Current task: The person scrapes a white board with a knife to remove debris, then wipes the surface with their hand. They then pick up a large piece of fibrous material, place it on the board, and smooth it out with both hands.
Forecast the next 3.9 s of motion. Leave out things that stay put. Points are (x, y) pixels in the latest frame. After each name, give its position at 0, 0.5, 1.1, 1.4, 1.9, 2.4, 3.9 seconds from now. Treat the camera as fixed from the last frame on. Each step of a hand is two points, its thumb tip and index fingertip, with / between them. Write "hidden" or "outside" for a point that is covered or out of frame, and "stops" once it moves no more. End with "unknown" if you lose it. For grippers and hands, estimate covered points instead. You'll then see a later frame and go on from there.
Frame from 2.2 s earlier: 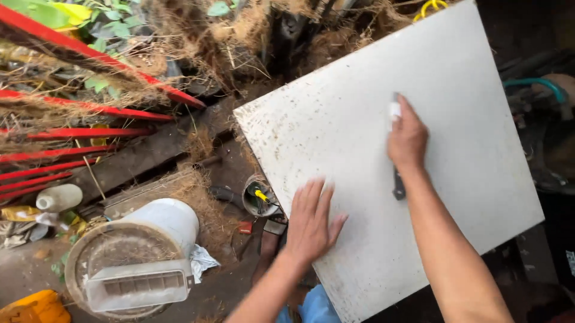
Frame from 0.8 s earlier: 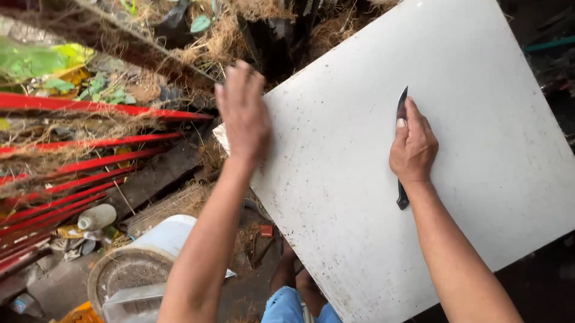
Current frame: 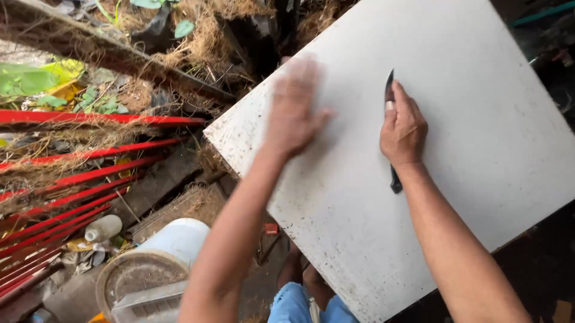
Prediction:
black-handled knife: (392, 132) (391, 128) (429, 186) (468, 302) outside outside (531, 156)
left hand: (321, 109)/(302, 65) (212, 145)/(177, 129) (356, 237)/(372, 211) outside/(429, 281) outside (423, 161)/(407, 119) (425, 161)/(406, 120)
right hand: (394, 103)/(396, 81) (394, 103)/(396, 81) (442, 156)/(437, 145) (497, 278)/(503, 273) (489, 316)/(491, 310) (566, 188)/outside (550, 136)/(564, 123)

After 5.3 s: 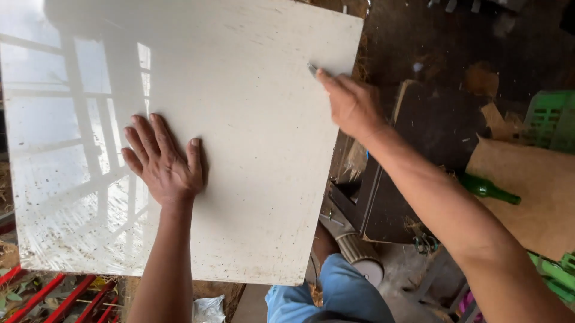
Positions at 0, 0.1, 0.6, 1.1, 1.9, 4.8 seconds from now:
black-handled knife: (322, 75) (305, 107) (340, 57) (332, 121) (303, 241) hidden
right hand: (323, 93)/(319, 91) (324, 109)/(319, 103) (360, 76)/(340, 50) (347, 134)/(332, 119) (321, 246)/(306, 251) unknown

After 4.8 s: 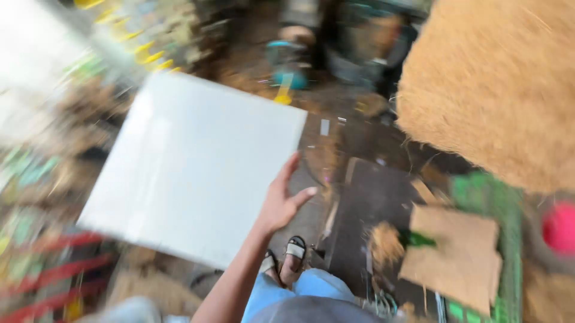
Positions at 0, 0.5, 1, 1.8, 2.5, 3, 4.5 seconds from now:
large coconut fiber mat: hidden hidden (195, 116) (177, 113) (219, 129) (209, 126) (215, 140)
left hand: (314, 191)/(296, 154) (240, 219)/(225, 188) (180, 189)/(160, 189) (169, 179)/(148, 177) (267, 200)/(256, 210) (251, 203)/(241, 210) (298, 182)/(299, 188)

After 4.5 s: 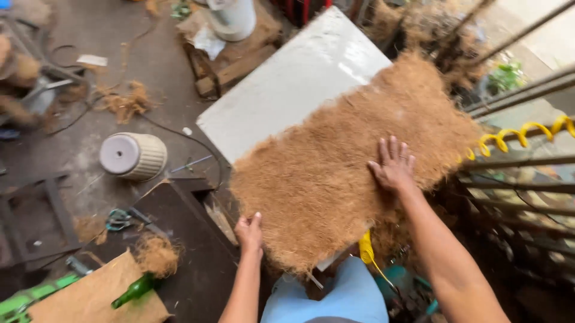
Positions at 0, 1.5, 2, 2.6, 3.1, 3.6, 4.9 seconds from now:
left hand: (258, 214)/(253, 211) (311, 217)/(290, 195) (311, 217)/(290, 195) (311, 217)/(290, 195) (311, 217)/(290, 195) (311, 217)/(290, 194) (261, 217)/(243, 219)
right hand: (368, 162)/(381, 140) (350, 166)/(350, 162) (347, 162)/(352, 162) (348, 159)/(351, 162) (348, 164)/(349, 162) (349, 160)/(352, 160) (451, 150)/(467, 144)

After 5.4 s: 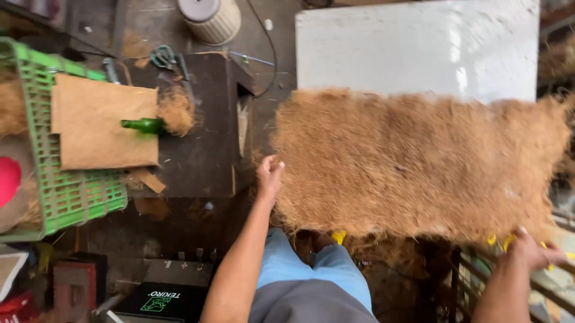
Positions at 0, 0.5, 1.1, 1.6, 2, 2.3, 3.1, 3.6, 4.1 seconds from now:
large coconut fiber mat: (418, 166) (399, 157) stops
clump of loose coconut fiber: hidden (11, 106) (11, 106) (11, 106) (11, 106) (11, 106) outside outside (180, 82)
left hand: (282, 165)/(278, 158) (221, 193)/(215, 189) (123, 196)/(119, 191) (79, 220)/(73, 214) (23, 216)/(13, 212) (17, 208)/(2, 205) (32, 202)/(15, 204) outside (209, 102)/(206, 94)
right hand: (534, 234)/(553, 246) (350, 147)/(360, 137) (148, 141)/(147, 136) (118, 163)/(117, 160) (52, 168)/(41, 160) (12, 120)/outside outside outside (184, 90)/(190, 60)

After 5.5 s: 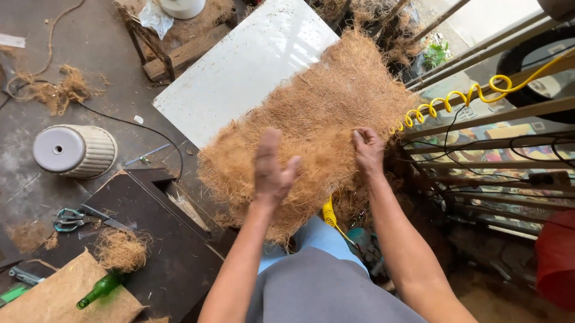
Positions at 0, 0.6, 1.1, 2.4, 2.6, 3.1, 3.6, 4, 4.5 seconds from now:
clump of loose coconut fiber: (310, 166) (317, 155) (342, 152) (360, 94) (365, 91) (370, 92) (375, 94) (380, 92) (388, 84)
left hand: (298, 157)/(276, 130) (283, 145)/(284, 147) (335, 154)/(338, 133) (354, 86)/(352, 90) (354, 88)/(354, 94) (359, 77)/(351, 72) (370, 77)/(378, 59) (391, 106)/(392, 89) (390, 105)/(390, 86)
right hand: (353, 133)/(352, 129) (359, 117)/(359, 119) (364, 140)/(364, 141) (374, 106)/(378, 105) (381, 95)/(381, 99) (391, 97)/(390, 97) (398, 94)/(398, 92) (397, 89)/(396, 89) (404, 77)/(403, 77)

